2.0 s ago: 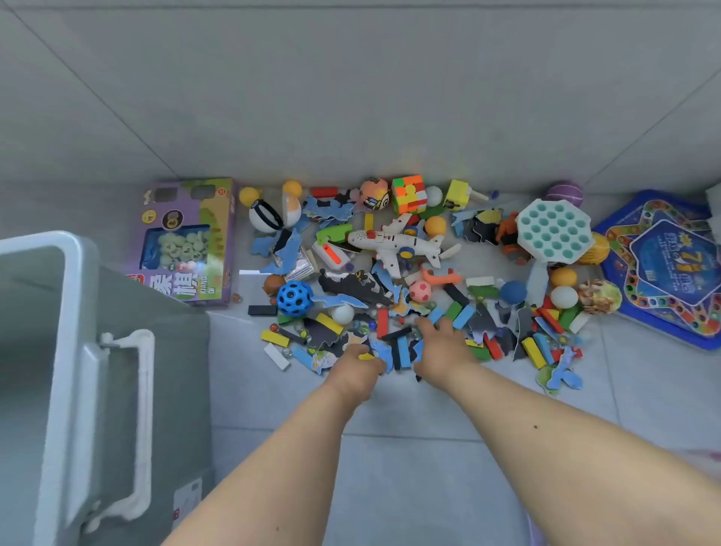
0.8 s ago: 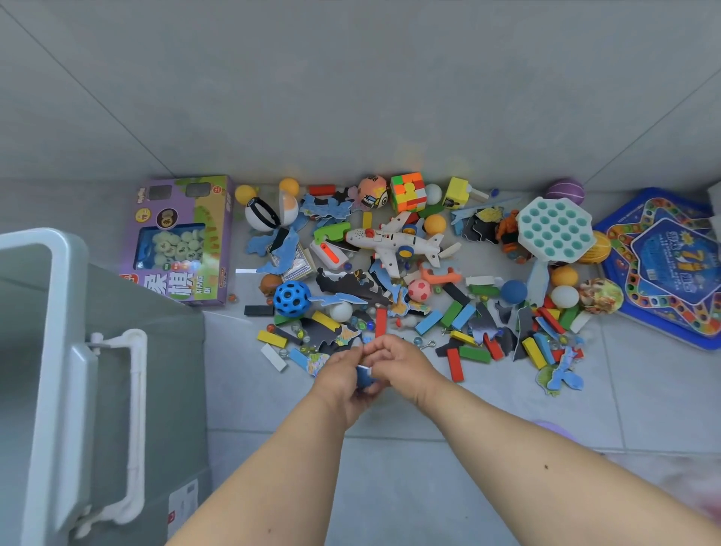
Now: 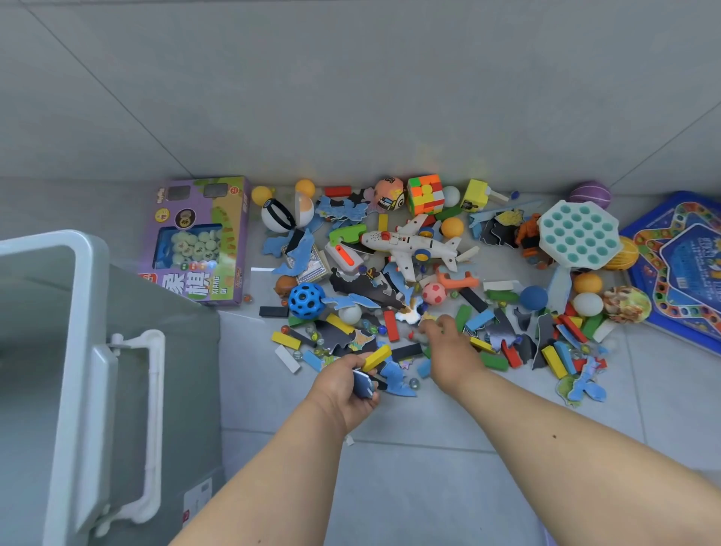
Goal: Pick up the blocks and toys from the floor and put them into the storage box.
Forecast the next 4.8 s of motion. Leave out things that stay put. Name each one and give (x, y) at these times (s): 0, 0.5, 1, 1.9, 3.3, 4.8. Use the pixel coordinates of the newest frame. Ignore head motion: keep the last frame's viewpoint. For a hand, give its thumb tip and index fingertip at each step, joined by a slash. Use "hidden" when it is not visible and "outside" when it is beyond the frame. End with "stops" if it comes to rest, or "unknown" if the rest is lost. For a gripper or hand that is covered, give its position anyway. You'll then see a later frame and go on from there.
handful of blocks and small toys: (367, 377) (360, 379) (356, 371) (364, 385) (387, 412) (362, 373)
left hand: (365, 368)/(378, 360) (367, 370)/(364, 366) (356, 351)/(366, 352) (382, 350)/(372, 350) (401, 381)/(394, 384) (376, 339)/(382, 343)
right hand: (445, 365)/(423, 327) (433, 365)/(416, 341) (359, 344)/(357, 331) (431, 386)/(431, 352) (401, 394)/(406, 382) (379, 340)/(380, 339)

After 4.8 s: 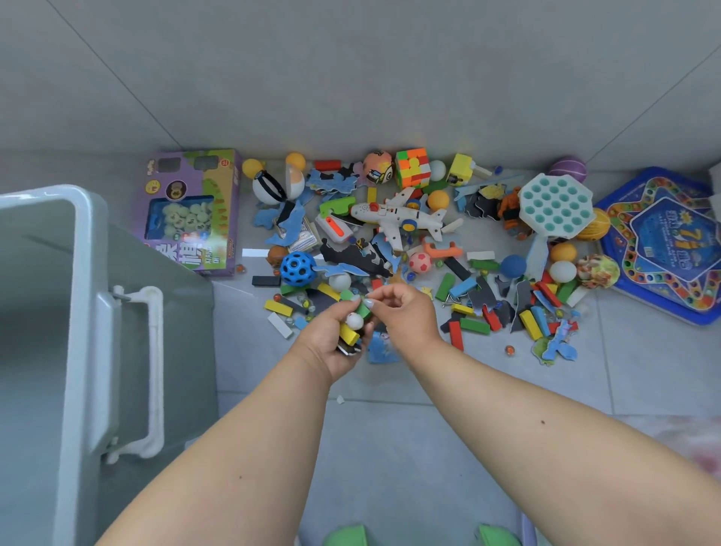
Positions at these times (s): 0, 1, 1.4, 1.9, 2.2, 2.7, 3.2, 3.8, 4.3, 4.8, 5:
handful of blocks and small toys: (351, 330) (345, 355) (347, 349) (331, 334) (330, 321) (329, 317) (250, 270) outside outside (93, 454) (93, 454)
large black puzzle piece with blue pieces: (355, 260) (355, 260) (355, 260) (345, 253) (342, 254) (348, 253) (280, 197) outside outside (25, 405) (25, 405)
left hand: (364, 299)/(370, 302) (353, 331)/(348, 332) (357, 324)/(351, 325) (335, 311)/(329, 310) (333, 297)/(329, 298) (335, 292)/(330, 292) (267, 235)/(268, 241) outside unknown
right hand: (367, 301)/(368, 299) (372, 332)/(382, 300) (386, 329)/(390, 301) (367, 271)/(365, 245) (374, 275)/(370, 257) (365, 274)/(374, 279) (283, 214)/(295, 225) outside unknown

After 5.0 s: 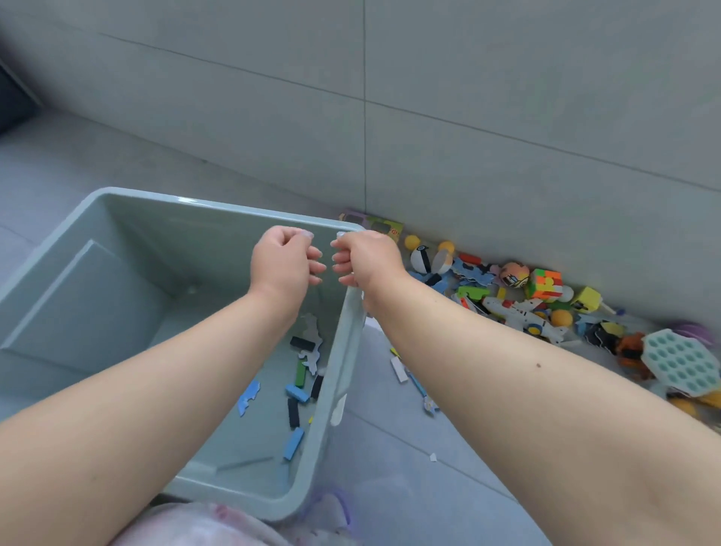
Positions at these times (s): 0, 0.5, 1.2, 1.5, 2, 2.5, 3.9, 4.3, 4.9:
small pink soccer ball: (538, 364) (538, 364) (538, 364) (538, 364) (538, 364) (537, 365) (492, 378) (491, 389) (501, 394)
orange and blue toy gun: (561, 361) (561, 361) (561, 361) (561, 361) (561, 361) hidden hidden (514, 351) (521, 364)
left hand: (301, 239)/(310, 240) (472, 310)/(477, 314) (470, 378)/(471, 384) (477, 387)/(479, 395) (481, 384)/(486, 389) (484, 374)/(496, 376) (478, 350)/(502, 366) (501, 346)/(520, 366) (530, 378)/(535, 362)
right hand: (339, 244)/(334, 248) (515, 309)/(511, 310) (508, 403)/(515, 386) (520, 397)/(539, 375) (521, 391)/(525, 387) (530, 366)/(549, 343) (490, 383)/(489, 366) (505, 365)/(492, 365) (557, 361)/(557, 353)

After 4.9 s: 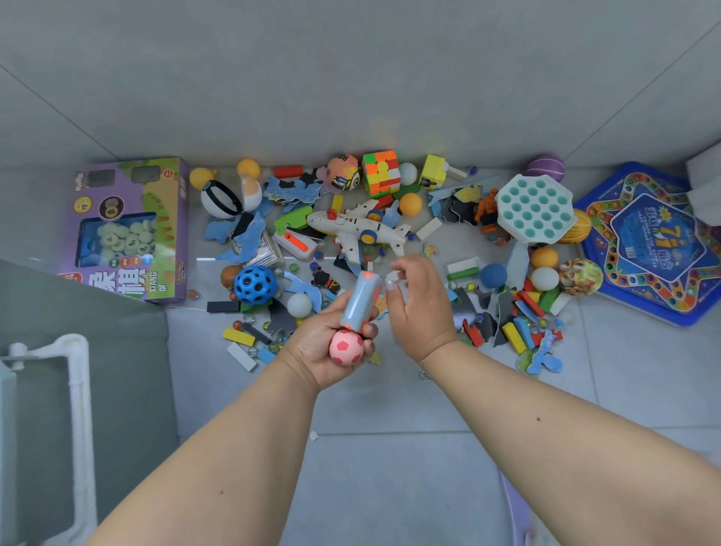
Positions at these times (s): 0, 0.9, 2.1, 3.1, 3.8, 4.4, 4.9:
small pink soccer ball: (346, 348) (335, 341) (330, 347) (336, 345) (334, 344) (332, 343) (328, 348)
orange and blue toy gun: (360, 299) (356, 296) (332, 307) (341, 307) (337, 306) (334, 307) (332, 312)
green block: hidden hidden (375, 307) (341, 322) (338, 320) (335, 321) (332, 326)
black block with small blocks and puzzle pieces: (421, 278) (415, 271) (405, 267) (405, 267) (405, 267) (394, 284) (383, 291)
left hand: (367, 319)/(375, 290) (349, 313)/(362, 278) (334, 297)/(335, 306) (344, 298)/(346, 311) (341, 297)/(343, 310) (338, 298)/(342, 313) (333, 304)/(334, 314)
right hand: (394, 280)/(397, 266) (420, 307)/(414, 292) (384, 309)/(380, 280) (450, 302)/(447, 288) (397, 300)/(410, 287) (396, 290)/(407, 277) (381, 314)/(394, 285)

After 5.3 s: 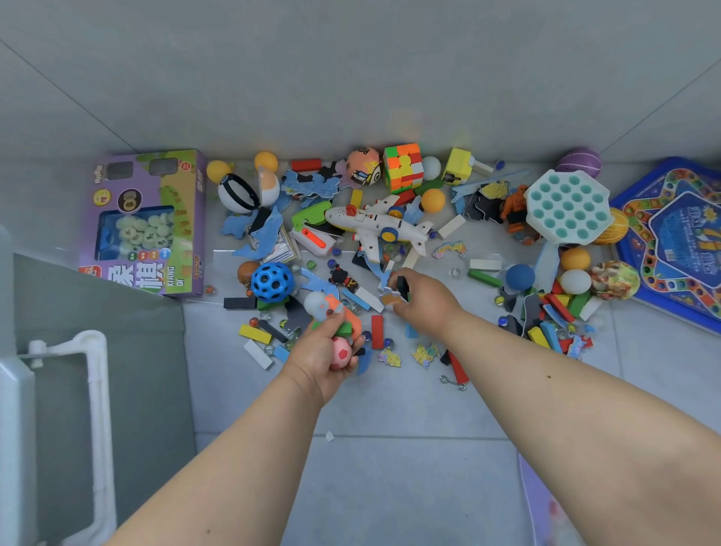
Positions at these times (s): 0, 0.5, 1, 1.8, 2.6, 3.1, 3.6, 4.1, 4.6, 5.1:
small pink soccer ball: (340, 352) (326, 348) (333, 328) (337, 322) (146, 310) hidden outside outside hidden hidden
orange and blue toy gun: (345, 316) (316, 310) (334, 295) (339, 288) (119, 230) hidden outside outside hidden hidden
green block: (344, 329) (327, 325) (339, 308) (339, 299) (142, 263) hidden outside outside hidden hidden
black block with small blocks and puzzle pieces: (400, 288) (358, 280) (359, 282) (367, 286) (229, 220) outside outside outside hidden hidden
left hand: (346, 307)/(344, 315) (326, 303)/(324, 305) (342, 284)/(340, 292) (341, 278)/(348, 289) (162, 208)/(188, 225) outside outside outside (201, 360)/(204, 354) (288, 337)/(288, 332)
right hand: (388, 301)/(391, 286) (360, 298)/(365, 285) (351, 291)/(360, 290) (355, 304)/(360, 305) (192, 272)/(209, 261) outside outside outside (349, 259)/(338, 278) (396, 299)/(400, 304)

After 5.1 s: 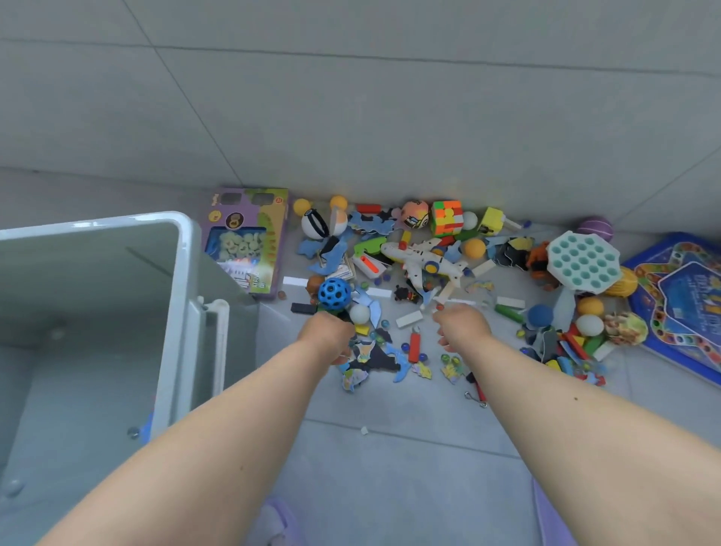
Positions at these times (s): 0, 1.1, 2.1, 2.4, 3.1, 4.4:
red block: (415, 347) (417, 326) hidden hidden hidden hidden
white ping-pong ball: (359, 314) (359, 314) (398, 314) (403, 320) hidden hidden
blue ball with holes: (335, 295) (335, 295) (335, 295) (332, 289) (401, 314) (396, 313)
left hand: (348, 332)/(349, 328) (386, 320)/(381, 324) (404, 323)/(399, 302) (346, 300)/(328, 270) (385, 331)/(390, 303) (357, 311)/(342, 309)
right hand: (435, 315)/(437, 319) (417, 317)/(414, 316) (395, 303)/(399, 308) (401, 314)/(407, 312) (389, 306)/(398, 306) (389, 305)/(397, 300)

